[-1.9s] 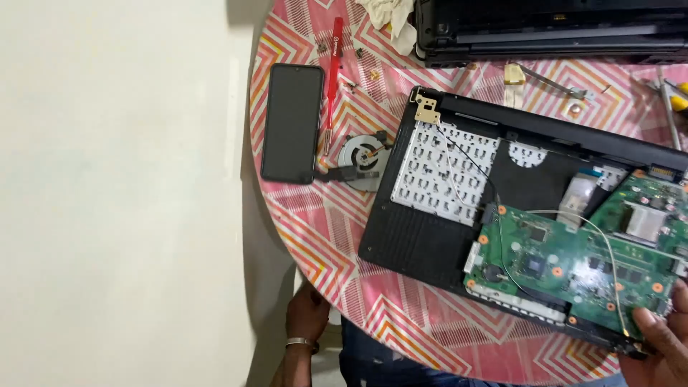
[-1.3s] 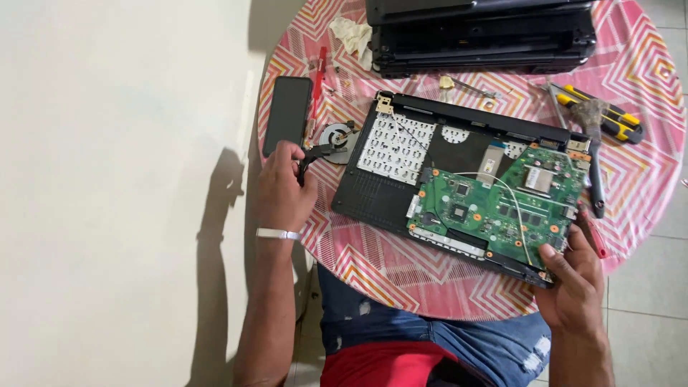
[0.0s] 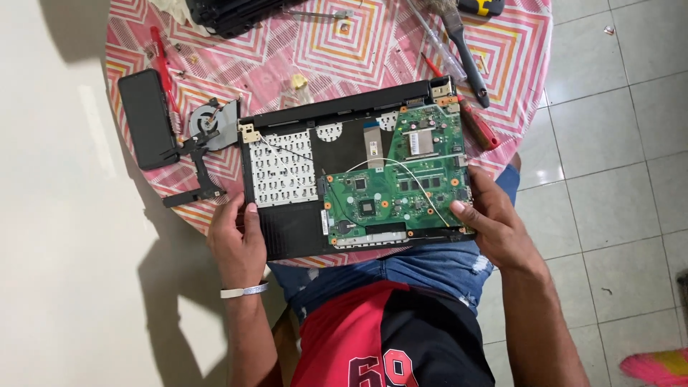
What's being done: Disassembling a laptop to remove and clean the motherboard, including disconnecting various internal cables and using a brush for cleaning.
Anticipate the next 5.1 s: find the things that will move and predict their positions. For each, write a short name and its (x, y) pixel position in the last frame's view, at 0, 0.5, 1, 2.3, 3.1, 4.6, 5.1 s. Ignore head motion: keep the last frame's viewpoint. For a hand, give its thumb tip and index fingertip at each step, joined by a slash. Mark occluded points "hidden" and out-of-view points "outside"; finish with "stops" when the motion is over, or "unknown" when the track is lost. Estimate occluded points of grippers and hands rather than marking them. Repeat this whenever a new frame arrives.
black laptop chassis: (355, 174) (354, 169) (352, 165) (367, 166) (360, 164) (351, 168) (351, 168)
green motherboard: (400, 188) (399, 183) (397, 181) (415, 176) (411, 177) (395, 182) (400, 178)
left hand: (250, 206)/(244, 194) (251, 203)/(242, 190) (254, 204)/(245, 188) (444, 102)/(455, 88) (440, 122)/(441, 100) (330, 233)/(323, 222) (329, 245)/(319, 225)
right hand: (452, 205)/(445, 168) (445, 192)/(465, 159) (461, 198)/(466, 179) (487, 134)/(500, 123) (483, 134)/(497, 123) (459, 190)/(464, 176) (491, 198)/(484, 173)

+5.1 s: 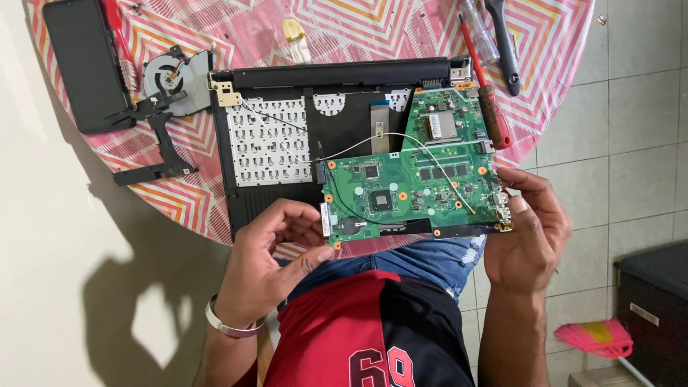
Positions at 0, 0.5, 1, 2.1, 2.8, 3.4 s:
left hand: (332, 251)/(319, 224) (313, 214)/(328, 191) (323, 227)/(355, 198) (331, 195)/(380, 191) (328, 187)/(372, 191) (322, 190)/(370, 187)
right hand: (518, 206)/(508, 174) (526, 194)/(505, 172) (540, 194)/(519, 180) (383, 207)/(370, 204) (405, 218)/(410, 215) (372, 209)/(374, 194)

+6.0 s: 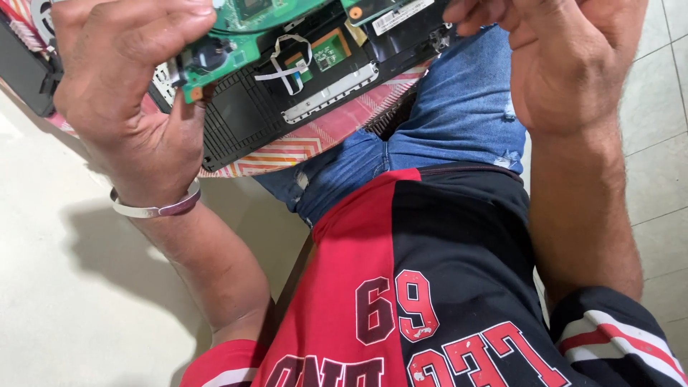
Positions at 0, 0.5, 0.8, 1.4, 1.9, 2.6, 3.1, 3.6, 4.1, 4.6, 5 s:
black laptop chassis: (269, 38) (269, 38) outside outside (260, 15) (251, 13) (248, 3) outside outside (242, 12) (211, 24)
green motherboard: (296, 11) outside outside outside outside outside outside outside outside outside outside
left hand: (202, 67)/(212, 19) (248, 102)/(272, 67) outside outside outside outside outside outside outside outside outside
right hand: outside (462, 16)/outside outside outside outside outside outside outside outside outside outside

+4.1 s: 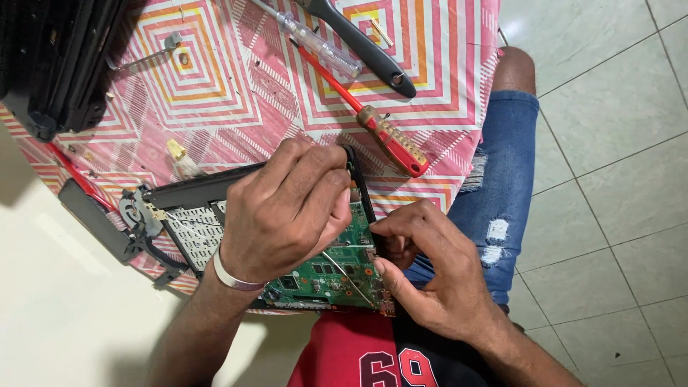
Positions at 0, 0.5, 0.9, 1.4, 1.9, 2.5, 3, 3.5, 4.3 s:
black laptop chassis: (269, 234) (261, 257) (239, 282) (211, 293) (188, 306) (223, 298) (232, 300) (243, 287) (271, 242)
green motherboard: (319, 263) (310, 288) (282, 313) (237, 337) (193, 365) (212, 373) (215, 373) (248, 359) (302, 283)
left hand: (337, 171)/(342, 178) (310, 218)/(307, 221) (274, 272)/(267, 259) (201, 314)/(207, 307) (129, 352)/(151, 321) (161, 340)/(174, 310) (170, 333)/(188, 307) (215, 302)/(225, 266) (308, 192)/(318, 186)
right hand: (376, 258)/(375, 232) (358, 290)/(354, 213) (316, 328)/(307, 249) (263, 376)/(262, 290) outside/(211, 306) (249, 385)/(243, 302) (258, 382)/(247, 295) (281, 345)/(273, 266) (352, 237)/(349, 178)

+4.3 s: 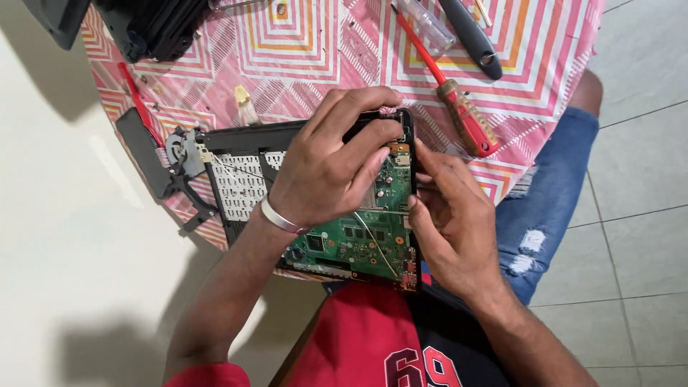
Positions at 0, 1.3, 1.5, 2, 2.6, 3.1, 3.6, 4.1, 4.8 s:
black laptop chassis: (312, 199) (309, 195) (307, 195) (305, 195) (302, 197) (295, 192) stops
green motherboard: (353, 228) (338, 234) (336, 234) (332, 239) (329, 242) (326, 236) (333, 237) (323, 244) (320, 234)
left hand: (379, 141)/(394, 133) (419, 146)/(415, 137) (417, 140)/(412, 129) (405, 150)/(403, 143) (356, 140)/(343, 133) (323, 281)/(307, 230) (325, 277)/(302, 230) (292, 279)/(272, 237) (310, 264)/(292, 212)
right hand: (410, 194)/(416, 138) (398, 211)/(396, 158) (399, 216)/(397, 157) (411, 215)/(402, 163) (401, 222)/(394, 167) (365, 240)/(382, 174) (383, 245)/(393, 201) (402, 234)/(401, 196) (360, 278)/(372, 228)

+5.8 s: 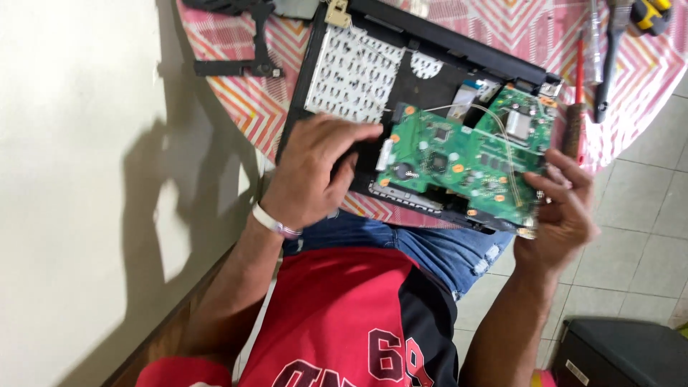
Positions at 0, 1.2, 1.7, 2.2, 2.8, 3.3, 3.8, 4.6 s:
black laptop chassis: (414, 116) (393, 163) (352, 138) (415, 67) (293, 74) (172, 85) (17, 28) outside
green motherboard: (476, 159) (473, 188) (474, 160) (593, 93) (496, 110) (386, 106) (233, 42) (98, 15)
left hand: (353, 153)/(377, 131) (278, 159)/(288, 102) (207, 29)/(269, 64) (504, 136)/(522, 20) (449, 21)/(412, 64) (180, 29)/(173, 22) outside outside
right hand: (511, 184)/(532, 173) (553, 221)/(548, 175) (557, 209)/(594, 181) (636, 159)/(633, 132) (552, 170)/(544, 142) (536, 171)/(540, 156) (558, 148)/(536, 148) (574, 138)/(553, 134)

